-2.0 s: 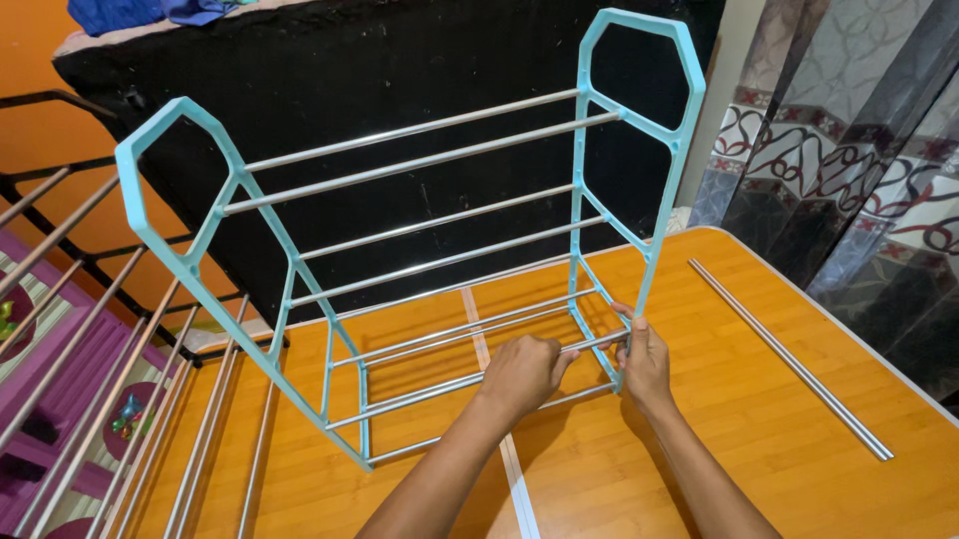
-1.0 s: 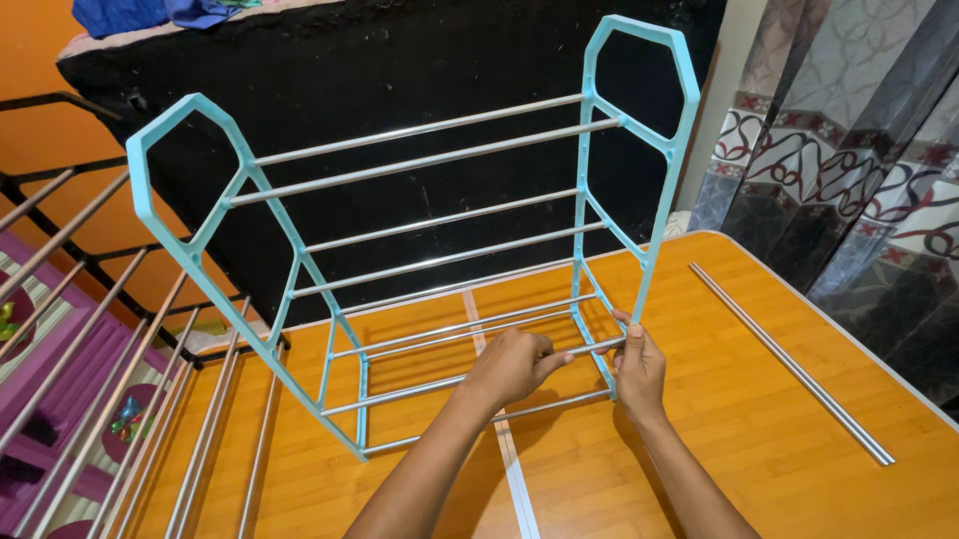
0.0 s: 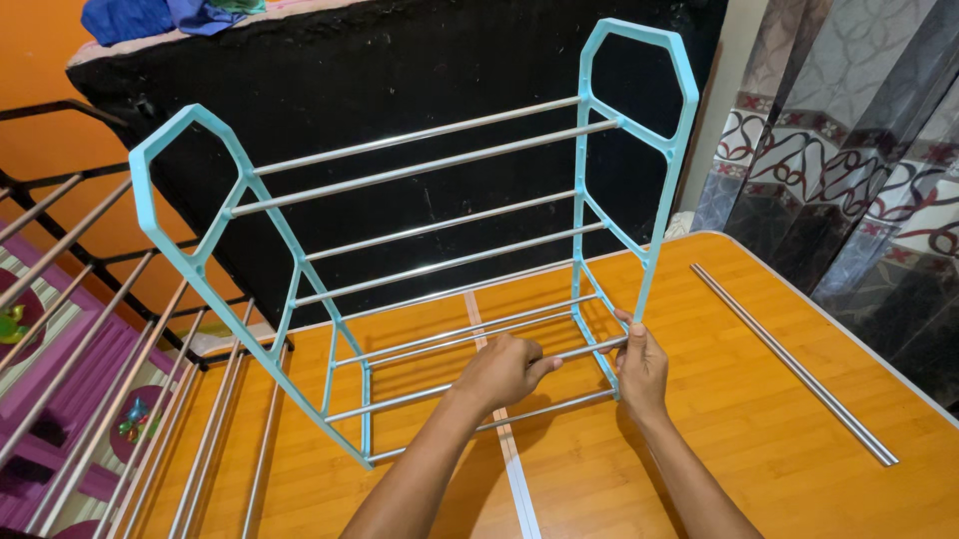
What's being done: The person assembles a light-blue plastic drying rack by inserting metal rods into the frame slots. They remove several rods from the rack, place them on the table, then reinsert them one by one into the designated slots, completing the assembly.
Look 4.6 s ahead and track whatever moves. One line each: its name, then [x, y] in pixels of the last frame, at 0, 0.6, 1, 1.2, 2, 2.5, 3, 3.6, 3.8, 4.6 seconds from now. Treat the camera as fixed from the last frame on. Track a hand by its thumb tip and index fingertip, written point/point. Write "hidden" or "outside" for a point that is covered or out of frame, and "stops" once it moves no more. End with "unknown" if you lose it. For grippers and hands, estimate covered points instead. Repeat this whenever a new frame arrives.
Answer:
silver metal rod: [479, 382] [477, 375] [479, 377] [480, 376] [479, 379] [477, 383] [486, 373] [502, 386] [497, 394] [569, 388]
left hand: [562, 363]/[530, 381] [552, 364]/[528, 363] [551, 361]/[520, 380] [556, 365]/[525, 377] [560, 368]/[530, 379] [555, 371]/[528, 379] [501, 378]/[475, 386] [443, 417]/[440, 403] [425, 431]/[432, 409] [489, 415]/[497, 391]
right hand: [637, 324]/[613, 311] [635, 329]/[613, 314] [638, 328]/[614, 314] [641, 325]/[617, 311] [636, 350]/[645, 332] [581, 366]/[579, 350] [593, 362]/[594, 347] [576, 374]/[572, 359] [568, 380]/[565, 366] [652, 394]/[650, 376]

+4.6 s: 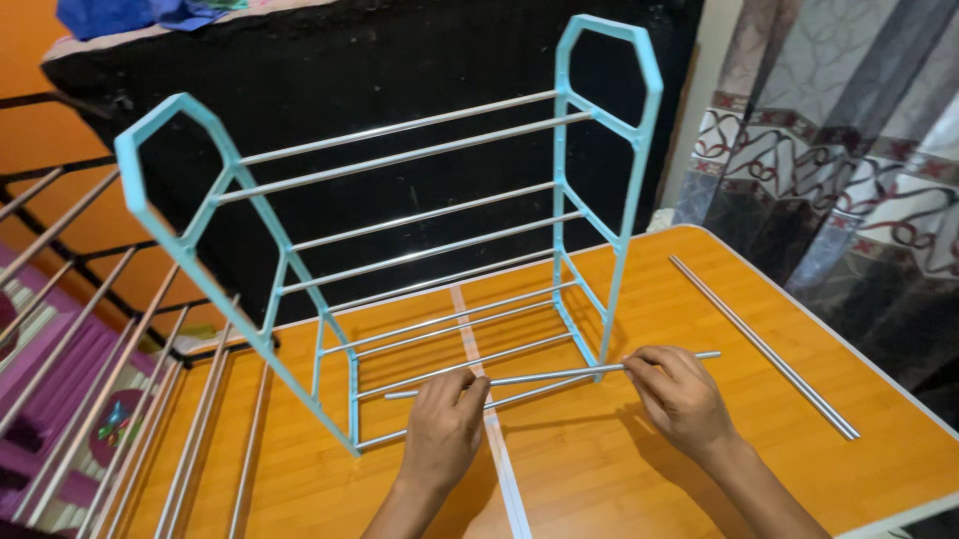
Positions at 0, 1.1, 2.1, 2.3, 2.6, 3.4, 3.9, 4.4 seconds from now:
silver metal rod: [553, 374] [805, 413] [734, 361] [736, 359] [735, 356] [739, 343] stops
left hand: [476, 404]/[483, 380] [697, 400]/[709, 386] [693, 324]/[696, 320] [694, 319]/[696, 316] [691, 318]/[695, 314] [698, 314]/[702, 300] [708, 372]/[702, 338] [608, 409]/[601, 381]
right hand: [632, 378]/[630, 361] [899, 448]/[901, 433] [779, 393]/[780, 387] [775, 388]/[774, 383] [775, 391]/[772, 381] [773, 376]/[782, 368] [773, 378]/[792, 359] [726, 375]/[753, 347]

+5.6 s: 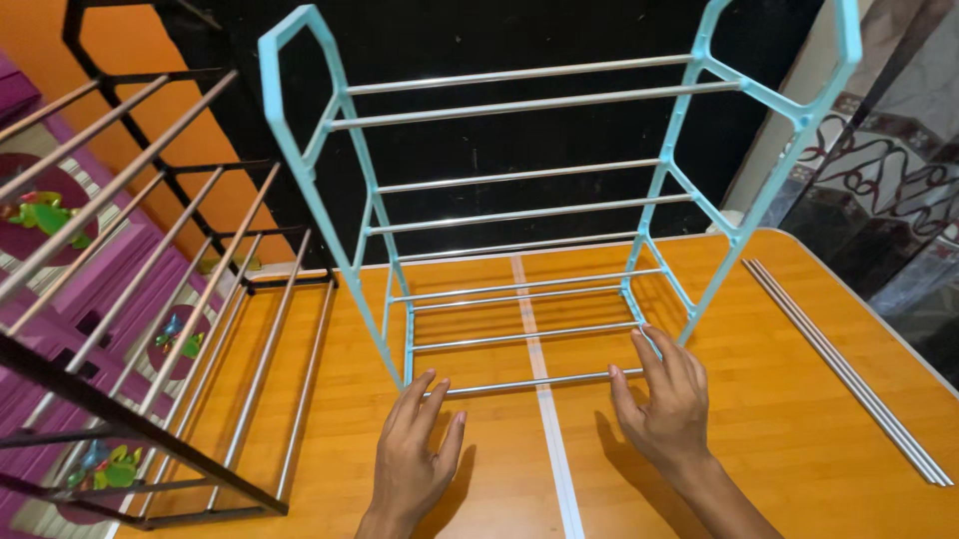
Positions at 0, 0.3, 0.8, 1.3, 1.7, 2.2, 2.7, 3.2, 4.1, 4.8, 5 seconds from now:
left hand: [457, 416]/[443, 382] [430, 417]/[411, 387] [405, 419]/[381, 395] [401, 402]/[395, 386] [398, 400]/[398, 390] stops
right hand: [616, 371]/[638, 333] [568, 382]/[583, 344] [489, 413]/[493, 377] [440, 419]/[441, 387] [432, 413]/[429, 394] [409, 406]/[416, 404] [408, 407]/[420, 407] [405, 407]/[420, 405] [414, 410]/[425, 406] stops

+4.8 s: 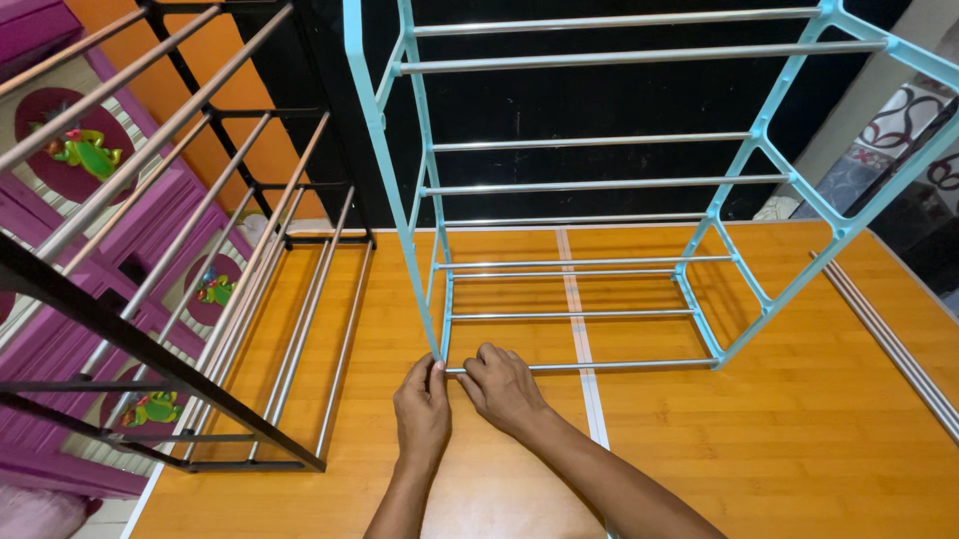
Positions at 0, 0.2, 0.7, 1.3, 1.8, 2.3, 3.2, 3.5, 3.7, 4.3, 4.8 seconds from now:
left hand: [439, 362]/[438, 354] [439, 362]/[437, 354] [441, 364]/[439, 354] [463, 372]/[448, 353] [543, 378]/[534, 347] [617, 378]/[610, 346] [690, 368]/[686, 355] [687, 365]/[674, 365] [689, 364]/[672, 366] [683, 370]/[673, 357] [685, 366]/[659, 367]
right hand: [460, 377]/[473, 376] [460, 378]/[474, 377] [461, 379]/[475, 374] [527, 367]/[543, 337] [630, 366]/[654, 336] [715, 361]/[738, 350] [724, 345]/[724, 343] [722, 344]/[722, 348] stops

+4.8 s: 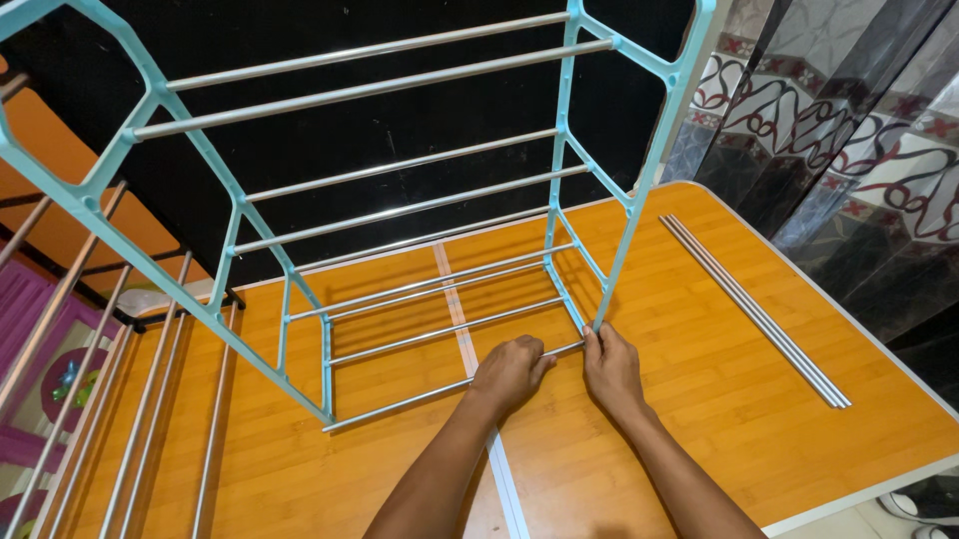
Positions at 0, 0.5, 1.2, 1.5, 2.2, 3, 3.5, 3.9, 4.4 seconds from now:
silver metal rod: [457, 386] [459, 382] [447, 385] [452, 388] [446, 389] [448, 388] [466, 383] [464, 387] [490, 385]
left hand: [556, 358]/[536, 363] [552, 365]/[537, 353] [542, 355]/[523, 368] [548, 359]/[530, 369] [538, 366]/[535, 364] [494, 380]/[488, 378] [467, 397]/[462, 380] [428, 408]/[422, 395] [453, 406]/[447, 391]
right hand: [587, 328]/[588, 334] [597, 328]/[583, 334] [598, 329]/[584, 338] [597, 330]/[583, 337] [577, 360]/[577, 345] [549, 368]/[552, 348] [528, 378]/[528, 363] [528, 381]/[528, 366] [553, 381]/[555, 362]

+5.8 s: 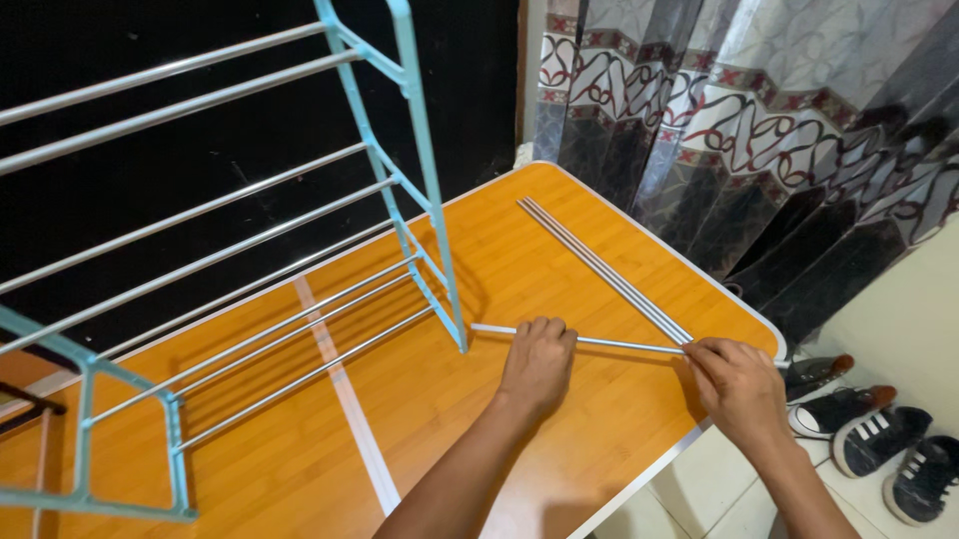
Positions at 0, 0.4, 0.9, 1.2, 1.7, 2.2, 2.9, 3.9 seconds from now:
silver metal rod: [626, 346] [601, 318] [582, 285] [582, 275] [583, 268] stops
left hand: [563, 353]/[569, 349] [557, 309]/[561, 305] [550, 268]/[552, 266] [548, 258]/[552, 256] [550, 253]/[555, 247] [552, 251]/[556, 242] [554, 315]/[548, 288] [357, 446]/[337, 414]
right hand: [687, 365]/[690, 352] [655, 352]/[658, 347] [617, 313]/[619, 309] [611, 303]/[612, 300] [609, 296]/[606, 290] [605, 293]/[608, 282] [605, 303]/[618, 279] [480, 358]/[486, 322]

